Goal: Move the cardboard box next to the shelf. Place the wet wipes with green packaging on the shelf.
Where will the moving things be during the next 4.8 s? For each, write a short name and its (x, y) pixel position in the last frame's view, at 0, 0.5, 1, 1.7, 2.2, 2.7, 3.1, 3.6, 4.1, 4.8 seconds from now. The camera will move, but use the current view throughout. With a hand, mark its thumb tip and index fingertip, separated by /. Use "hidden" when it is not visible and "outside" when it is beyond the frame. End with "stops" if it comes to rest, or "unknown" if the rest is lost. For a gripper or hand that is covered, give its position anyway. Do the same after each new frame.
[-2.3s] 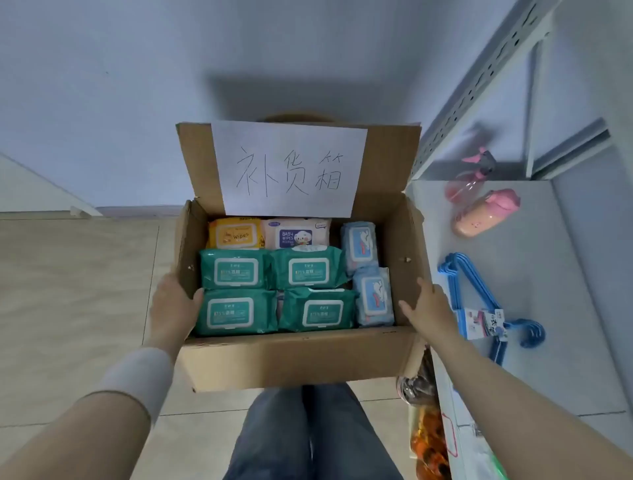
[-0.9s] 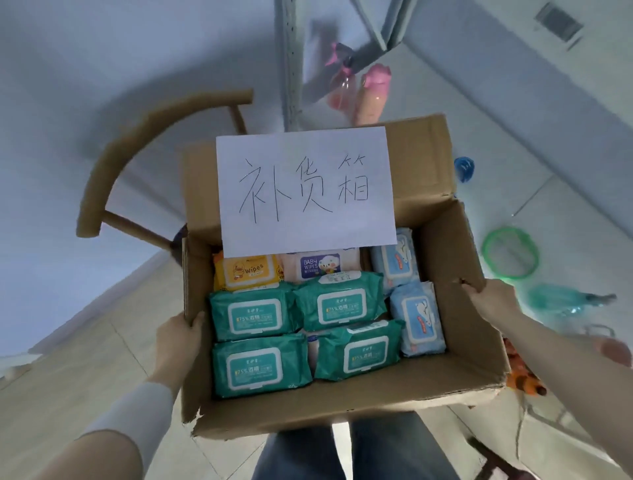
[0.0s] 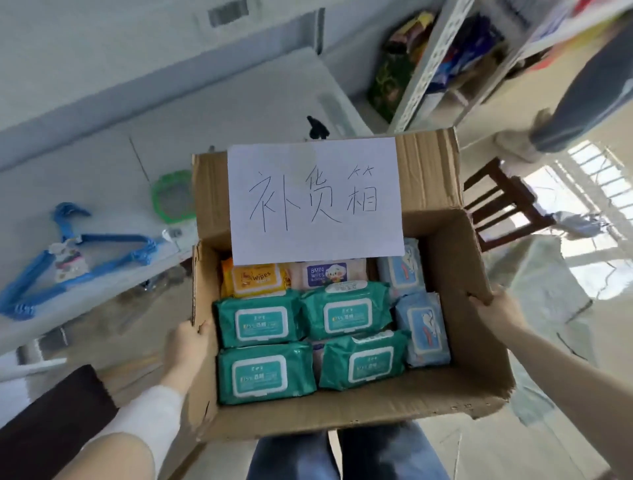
cardboard box with paper sign: (341, 307) (459, 267) (474, 242) (468, 239) (464, 246) (462, 246) (454, 235) (449, 231) (459, 237) (459, 237)
green wet wipes pack: (346, 312) (346, 312) (346, 312) (346, 312) (346, 312) (346, 312) (346, 312) (346, 312) (432, 249) (458, 228)
green wet wipes pack: (365, 360) (365, 360) (365, 360) (365, 360) (365, 360) (365, 360) (365, 360) (365, 360) (422, 270) (448, 264)
left hand: (209, 319)/(199, 343) (350, 197)/(333, 204) (407, 161)/(392, 161) (416, 169)/(404, 170) (411, 178)/(399, 178) (412, 178)/(400, 179) (406, 168)/(393, 167) (403, 169)/(392, 165) (444, 230)/(453, 213) (456, 222)/(459, 208)
right hand: (471, 297)/(476, 306) (569, 337)/(573, 356) (542, 328)/(538, 346) (524, 311)/(520, 326) (518, 317)/(516, 331) (514, 318)/(510, 335) (506, 308)/(502, 323) (501, 304)/(499, 318) (428, 281)/(451, 276) (448, 278)/(459, 279)

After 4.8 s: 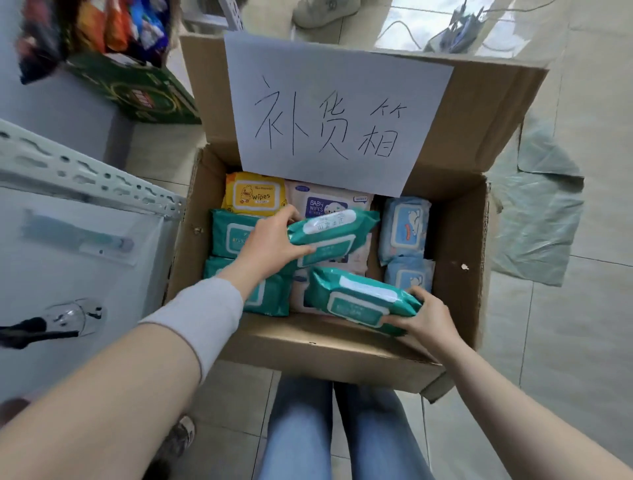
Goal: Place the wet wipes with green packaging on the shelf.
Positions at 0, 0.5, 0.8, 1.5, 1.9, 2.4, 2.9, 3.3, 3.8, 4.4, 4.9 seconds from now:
green wet wipes pack: (362, 300) (321, 300) hidden hidden hidden hidden hidden hidden hidden hidden hidden
right hand: (378, 320)/(392, 300) (387, 366)/(373, 311) unknown

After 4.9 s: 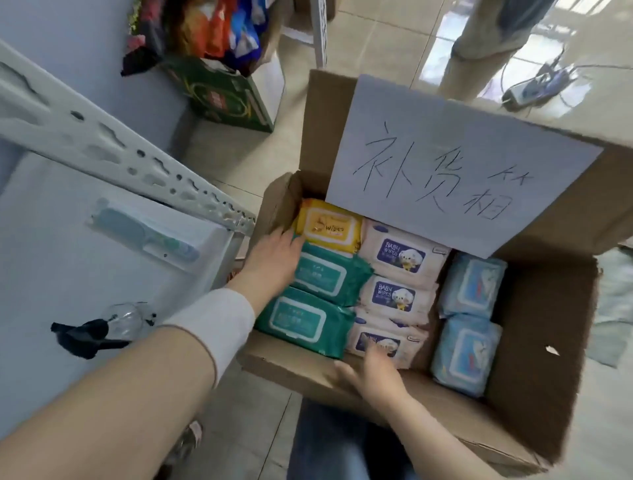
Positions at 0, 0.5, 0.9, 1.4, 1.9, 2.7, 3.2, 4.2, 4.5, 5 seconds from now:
green wet wipes pack: (326, 273) (331, 278) (333, 275) (132, 394) hidden hidden hidden hidden hidden hidden
green wet wipes pack: (305, 321) (302, 320) (312, 324) (408, 407) hidden hidden hidden hidden hidden hidden
left hand: (299, 271)/(302, 229) (312, 276)/(310, 243) (328, 270)/(318, 247) unknown
right hand: (333, 360)/(357, 337) (309, 338)/(328, 326) (317, 339)/(332, 328) (443, 460)/(441, 427) unknown

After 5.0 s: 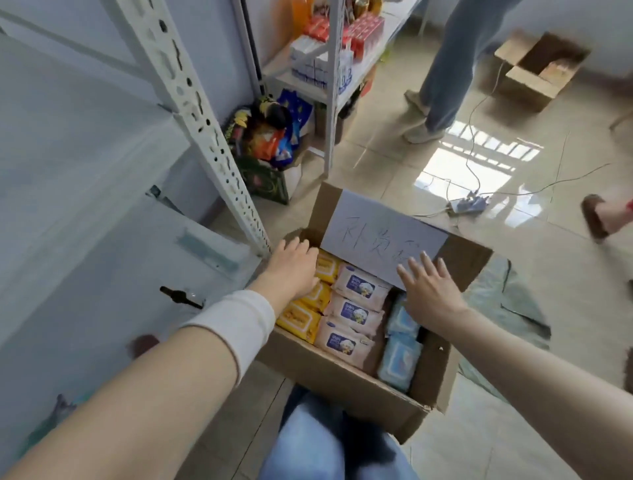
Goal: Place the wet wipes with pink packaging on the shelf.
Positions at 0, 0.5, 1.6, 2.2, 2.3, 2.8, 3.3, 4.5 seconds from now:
pink baby wipes pack: (361, 287) (361, 287) (364, 288) (293, 295) (254, 317) hidden hidden outside
pink baby wipes pack: (354, 314) (354, 314) (359, 315) (365, 327) (355, 334) (45, 386) outside outside
left hand: (320, 272)/(315, 243) (312, 285)/(298, 271) (353, 282)/(345, 280) (267, 287)/(266, 283) (220, 304)/(220, 300) unknown
right hand: (400, 291)/(399, 257) (334, 337)/(347, 321) (365, 319)/(368, 319) (378, 346)/(370, 336) (374, 356)/(361, 341) (74, 416)/(57, 391) outside outside

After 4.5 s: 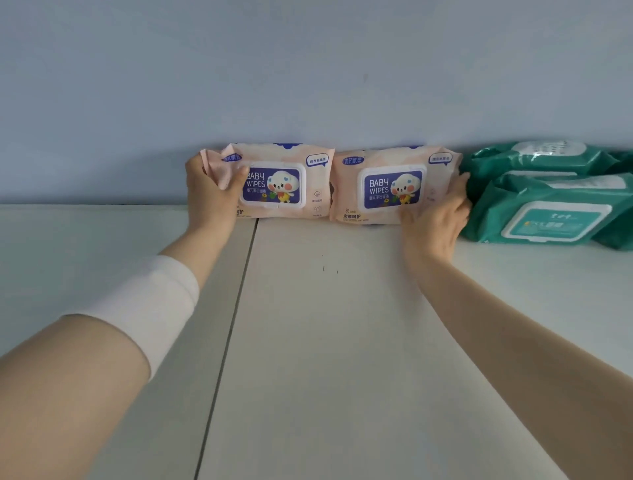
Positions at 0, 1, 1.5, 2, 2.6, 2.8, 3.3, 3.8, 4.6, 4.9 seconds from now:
pink baby wipes pack: (272, 184) (302, 146) stops
pink baby wipes pack: outside outside outside outside outside outside outside hidden (187, 420) (242, 242)
pink baby wipes pack: outside outside outside outside outside outside outside hidden outside (426, 249)

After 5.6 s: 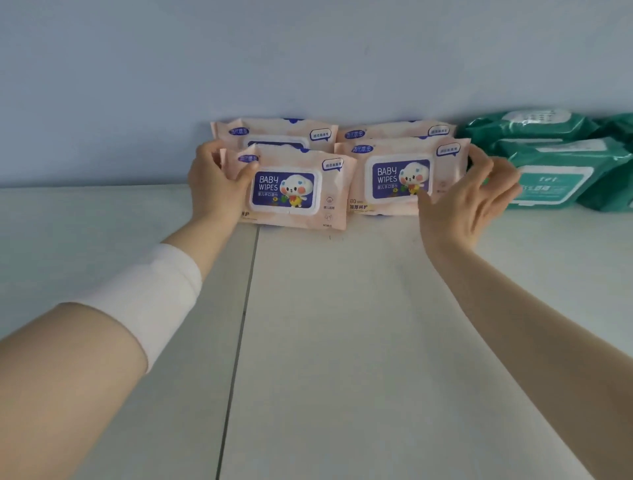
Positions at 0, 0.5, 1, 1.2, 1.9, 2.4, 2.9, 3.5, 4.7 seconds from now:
pink baby wipes pack: (287, 189) (274, 231) stops
pink baby wipes pack: (404, 178) (427, 225) stops
pink baby wipes pack: outside outside outside outside outside outside outside outside (241, 378)
pink baby wipes pack: outside outside outside outside outside outside outside outside (559, 469)
left hand: (251, 160)/(223, 144) (435, 349)/(429, 294) unknown
right hand: (430, 183)/(475, 148) (570, 387)/(587, 326) unknown

